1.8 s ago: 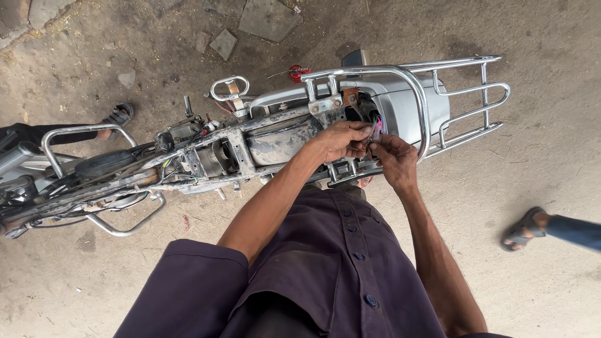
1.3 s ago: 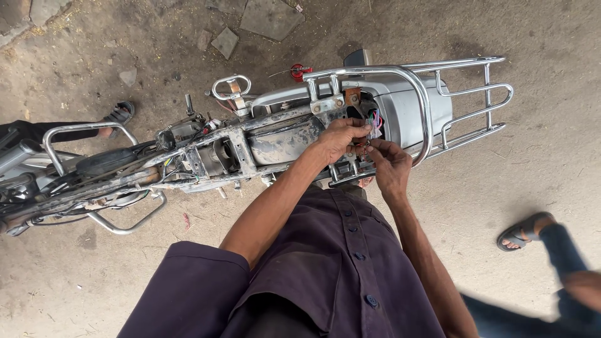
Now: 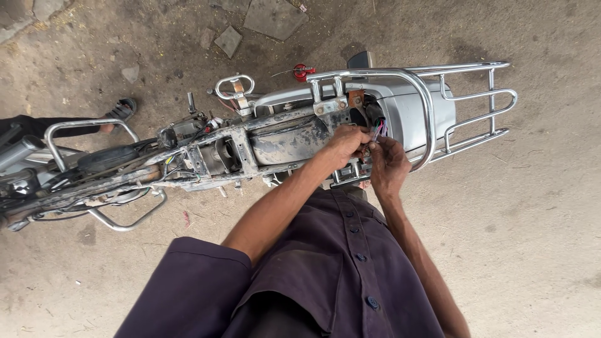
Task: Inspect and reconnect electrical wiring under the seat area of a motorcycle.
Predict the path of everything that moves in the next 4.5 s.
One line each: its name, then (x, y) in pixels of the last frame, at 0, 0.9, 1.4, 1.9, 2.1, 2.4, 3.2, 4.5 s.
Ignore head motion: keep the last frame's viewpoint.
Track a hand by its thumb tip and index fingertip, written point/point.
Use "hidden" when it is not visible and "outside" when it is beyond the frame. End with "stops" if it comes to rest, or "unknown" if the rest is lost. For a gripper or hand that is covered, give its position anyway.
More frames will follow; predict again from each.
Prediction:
left hand: (373, 136)/(373, 136) (374, 133)/(377, 136) (372, 133)/(375, 138) (371, 136)/(375, 137) (367, 143)/(369, 144) (373, 148)/(372, 147) stops
right hand: (374, 144)/(378, 139) (372, 147)/(379, 140) (373, 145)/(378, 142) (371, 146)/(377, 147) (361, 161)/(369, 155) (362, 164)/(368, 159) (353, 146)/(374, 123) (359, 156)/(367, 138)

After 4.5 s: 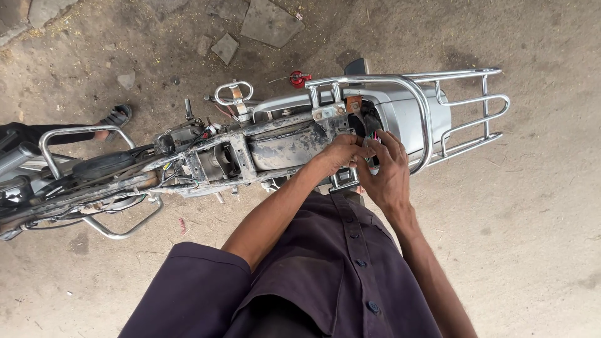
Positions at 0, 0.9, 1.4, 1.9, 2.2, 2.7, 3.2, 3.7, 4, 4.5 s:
bundle of coloured wires with connectors: (373, 140) (360, 119) (356, 123) (357, 121) (358, 118) (369, 122) (366, 124) (364, 125) (366, 125) (365, 131)
left hand: (374, 152)/(371, 148) (357, 131)/(355, 122) (349, 134)/(349, 125) (350, 132)/(350, 129) (364, 120)/(354, 129) (374, 125)/(368, 129) (363, 127)/(367, 126) (367, 129)/(366, 128) (368, 130)/(373, 128) (365, 136)/(368, 135)
right hand: (361, 159)/(369, 142) (366, 164)/(369, 165) (354, 164)/(353, 155) (355, 163)/(362, 152) (360, 154)/(364, 145) (386, 151)/(394, 142) (376, 148)/(380, 141) (371, 145)/(380, 138) (372, 142)/(377, 137) (373, 145)/(374, 144)

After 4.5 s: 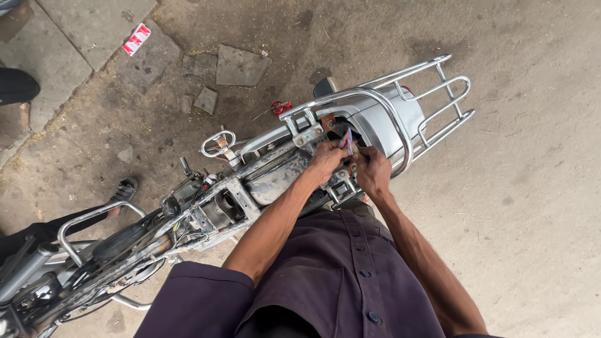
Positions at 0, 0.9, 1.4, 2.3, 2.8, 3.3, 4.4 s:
left hand: (350, 146)/(353, 144) (343, 139)/(343, 143) (337, 139)/(343, 145) (345, 150)/(348, 150) (352, 157)/(349, 151) (341, 133)/(349, 145) (352, 136)/(351, 145)

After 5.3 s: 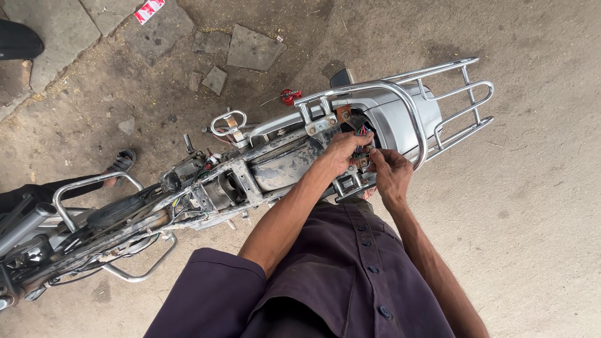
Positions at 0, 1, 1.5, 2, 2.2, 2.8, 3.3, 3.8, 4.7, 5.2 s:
bundle of coloured wires with connectors: (364, 138) (364, 137) (364, 136) (364, 145) (364, 142) (366, 139) (363, 139) (363, 137) (364, 143) (371, 153)
left hand: (372, 134)/(368, 140) (367, 133)/(371, 138) (369, 133)/(372, 138) (371, 147)/(372, 144) (372, 138)/(374, 145) (371, 132)/(374, 139) (370, 135)/(371, 142) (370, 132)/(370, 138) (359, 132)/(363, 138) (360, 124)/(354, 133)
right hand: (374, 151)/(373, 154) (366, 149)/(368, 141) (373, 148)/(372, 139) (381, 149)/(381, 145) (385, 145)/(380, 146) (378, 149)/(374, 148) (372, 146)/(372, 146) (372, 148)/(372, 145) (350, 168)/(375, 139) (368, 168)/(379, 151)

